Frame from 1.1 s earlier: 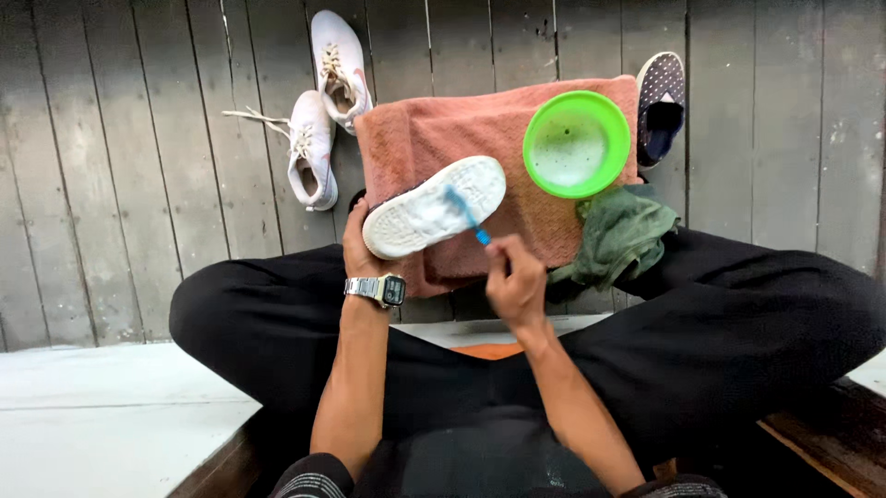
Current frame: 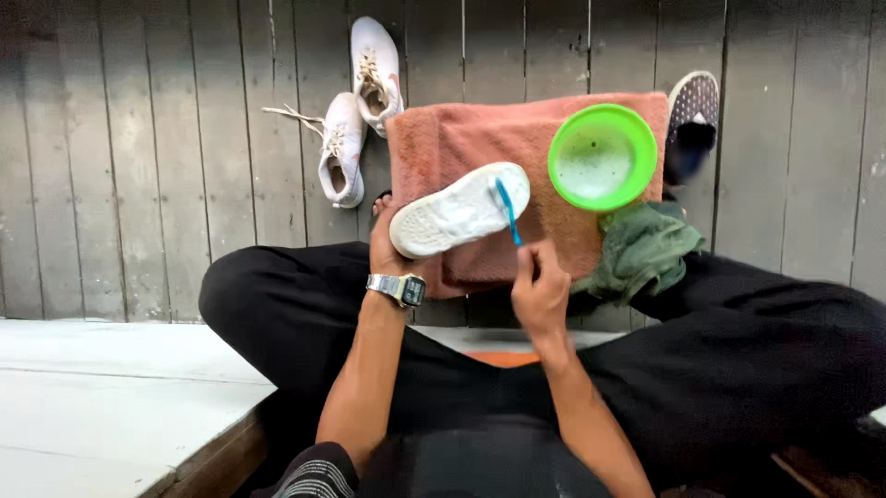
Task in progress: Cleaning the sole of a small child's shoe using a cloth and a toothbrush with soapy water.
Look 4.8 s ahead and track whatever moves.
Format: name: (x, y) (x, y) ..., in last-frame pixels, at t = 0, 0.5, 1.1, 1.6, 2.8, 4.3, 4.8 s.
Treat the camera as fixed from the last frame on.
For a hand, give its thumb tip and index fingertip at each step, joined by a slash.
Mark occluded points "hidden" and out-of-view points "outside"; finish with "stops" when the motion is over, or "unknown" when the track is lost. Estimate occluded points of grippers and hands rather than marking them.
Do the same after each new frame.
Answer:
navy polka-dot child's shoe with white sole: (460, 210) (467, 210) (479, 207) (476, 214) stops
blue toothbrush: (512, 221) (488, 250) (498, 250) (489, 263) (479, 253) (476, 259) (502, 240)
left hand: (393, 202)/(384, 192) (418, 189)/(422, 202) (435, 186)/(439, 192) (433, 194)/(432, 194) (417, 196)/(418, 196) (422, 196)/(430, 202) (424, 191)/(435, 199)
right hand: (527, 252)/(523, 261) (508, 281)/(507, 288) (518, 281)/(514, 298) (513, 294)/(507, 309) (500, 283)/(493, 294) (498, 286)/(493, 298) (519, 269)/(517, 280)

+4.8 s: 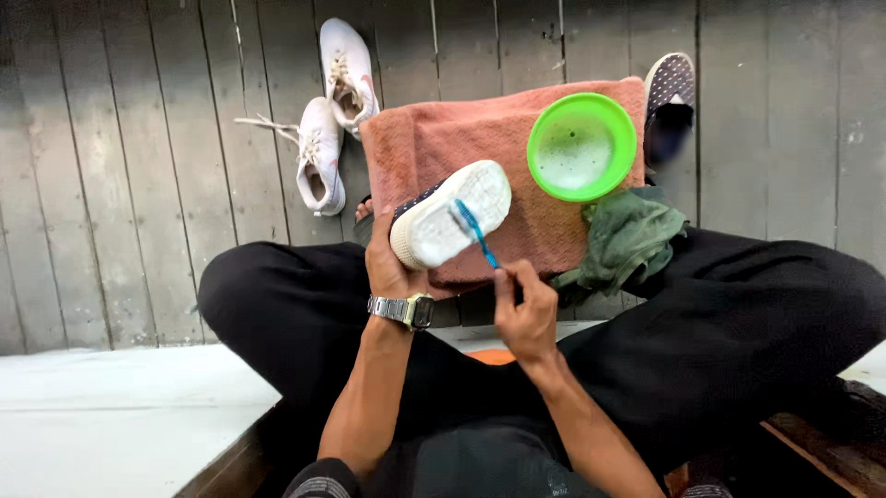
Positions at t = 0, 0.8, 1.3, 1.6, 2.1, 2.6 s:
blue toothbrush: (482, 242) (478, 241) (491, 239) (482, 248) (481, 249) (501, 271)
left hand: (399, 199)/(411, 205) (420, 204)/(423, 210) (412, 202)/(424, 207) (393, 201)/(406, 209) stops
right hand: (501, 271)/(500, 282) (500, 265)/(491, 282) (511, 266)/(507, 269) (508, 267)/(501, 281) (508, 267)/(488, 280) (530, 276)/(521, 306)

